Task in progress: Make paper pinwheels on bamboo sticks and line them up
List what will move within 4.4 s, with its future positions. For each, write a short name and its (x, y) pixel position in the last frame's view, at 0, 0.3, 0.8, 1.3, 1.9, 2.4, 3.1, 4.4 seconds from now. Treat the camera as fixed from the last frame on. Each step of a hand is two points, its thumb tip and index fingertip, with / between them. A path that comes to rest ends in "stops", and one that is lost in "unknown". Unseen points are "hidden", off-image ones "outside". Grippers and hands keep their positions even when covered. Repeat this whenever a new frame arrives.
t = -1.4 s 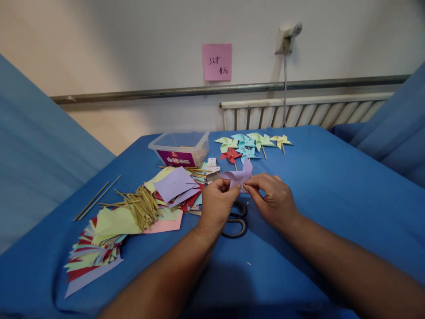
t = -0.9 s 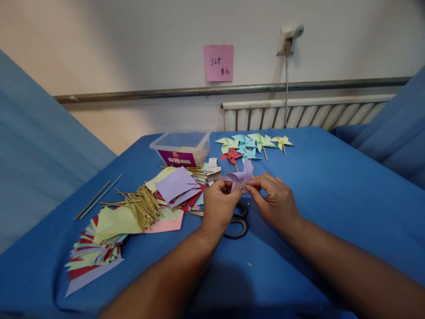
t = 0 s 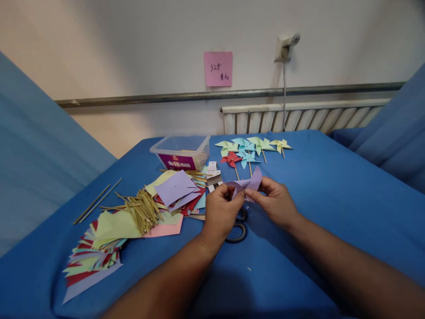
purple paper pinwheel: (247, 185) (247, 186) (245, 186) (245, 186) (246, 187) (246, 186) (246, 189) (234, 192)
left hand: (246, 191)/(243, 191) (245, 192)/(242, 193) (244, 192)/(239, 194) (244, 193)/(236, 199) (246, 193)/(240, 198) stops
right hand: (244, 191)/(244, 188) (244, 191)/(243, 189) (245, 192)/(244, 191) (244, 193)/(244, 192) (244, 192)/(245, 190) (247, 189)/(246, 189) (246, 190)/(246, 190) (240, 195)/(230, 189)

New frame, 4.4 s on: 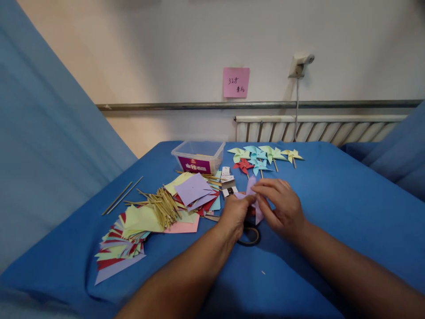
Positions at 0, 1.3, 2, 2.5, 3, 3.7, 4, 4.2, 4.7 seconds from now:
purple paper pinwheel: (251, 194) (236, 183) (245, 183) (251, 189) (253, 188) stops
bamboo stick: hidden (259, 188) (264, 215) stops
left hand: (260, 194)/(256, 198) (244, 181)/(241, 181) (250, 183)/(243, 185) (254, 189)/(248, 190) (259, 193)/(251, 191) stops
right hand: (257, 197)/(248, 190) (263, 189)/(261, 188) (253, 206)/(253, 210) (260, 198)/(260, 205) (259, 199)/(263, 206) (257, 201)/(264, 207) stops

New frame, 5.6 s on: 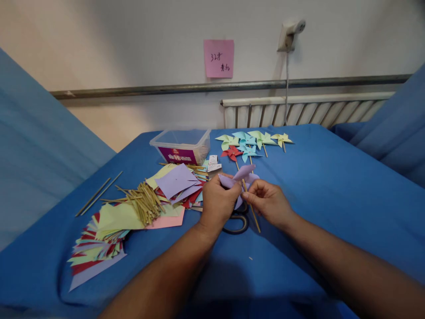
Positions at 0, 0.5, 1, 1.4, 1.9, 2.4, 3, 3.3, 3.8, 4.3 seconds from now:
right hand: (240, 193)/(252, 200) (243, 197)/(243, 187) (245, 191)/(242, 182) stops

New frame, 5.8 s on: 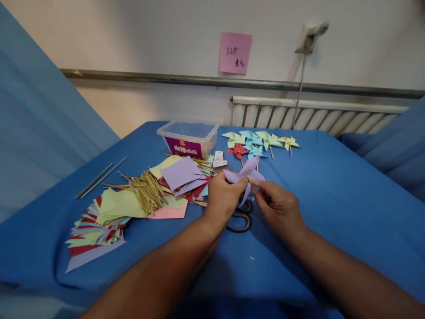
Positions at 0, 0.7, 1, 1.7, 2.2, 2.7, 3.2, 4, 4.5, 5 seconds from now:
purple paper pinwheel: (246, 176) (247, 176) (247, 176) (247, 175) (251, 168) (260, 172) (252, 177) (244, 175) (244, 175) (253, 184)
bamboo stick: (256, 197) (256, 194) (256, 194) (256, 194) (257, 188) (260, 198) (255, 206) (243, 207) (241, 205) (241, 216)
left hand: (249, 178)/(241, 182) (251, 178)/(246, 176) (252, 178)/(245, 179) (252, 178)/(245, 180) (251, 170)/(250, 178) (250, 169)/(245, 169) (253, 176)/(246, 179) (247, 175)/(242, 174) (248, 177)/(244, 176) (257, 183)/(252, 183)
right hand: (256, 192)/(248, 185) (257, 192)/(251, 190) (255, 193)/(251, 193) (255, 194)/(253, 197) (257, 187)/(256, 189) (257, 184)/(257, 188) (249, 188)/(249, 191) (250, 185)/(253, 179) (254, 181)/(252, 178) (262, 177)/(254, 176)

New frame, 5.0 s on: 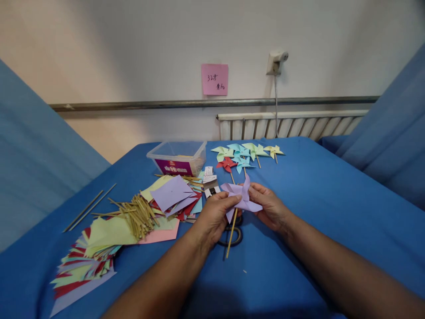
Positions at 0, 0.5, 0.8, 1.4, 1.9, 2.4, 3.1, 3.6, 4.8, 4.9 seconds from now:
right hand: (247, 190)/(242, 189) (246, 191)/(243, 191) (246, 194)/(243, 192) (245, 203)/(243, 192) (248, 205)/(249, 200) (251, 195)/(251, 194) (250, 197)/(251, 197) (249, 190)/(250, 193) (250, 192)/(255, 204) (253, 190)/(254, 203)

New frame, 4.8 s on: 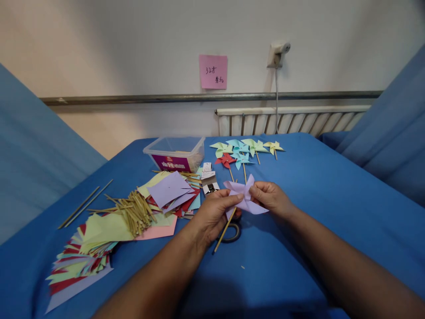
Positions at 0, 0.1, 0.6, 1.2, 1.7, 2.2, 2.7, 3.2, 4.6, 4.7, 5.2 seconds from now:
purple paper pinwheel: (244, 197) (245, 197) (246, 198) (227, 185) (228, 186) (236, 192) (238, 192) (238, 193) (225, 184) (223, 181) (218, 176)
bamboo stick: (228, 225) (229, 227) (231, 228) (224, 214) (229, 215) (225, 222) (226, 224) (228, 224) (235, 212) (233, 208) (228, 203)
left hand: (247, 197)/(245, 195) (248, 198)/(246, 195) (247, 198)/(245, 195) (229, 184)/(224, 184) (230, 185)/(227, 184) (241, 193)/(234, 197) (244, 195)/(238, 196) (241, 193)/(237, 194) (228, 182)/(221, 185) (226, 181)/(220, 184) (222, 177)/(215, 178)
right hand: (248, 188)/(253, 200) (251, 186)/(252, 199) (249, 187)/(250, 198) (228, 218)/(229, 214) (230, 210)/(234, 214) (237, 196)/(244, 201) (240, 193)/(246, 201) (243, 187)/(247, 200) (230, 210)/(234, 212) (228, 212)/(234, 212) (225, 209)/(234, 211)

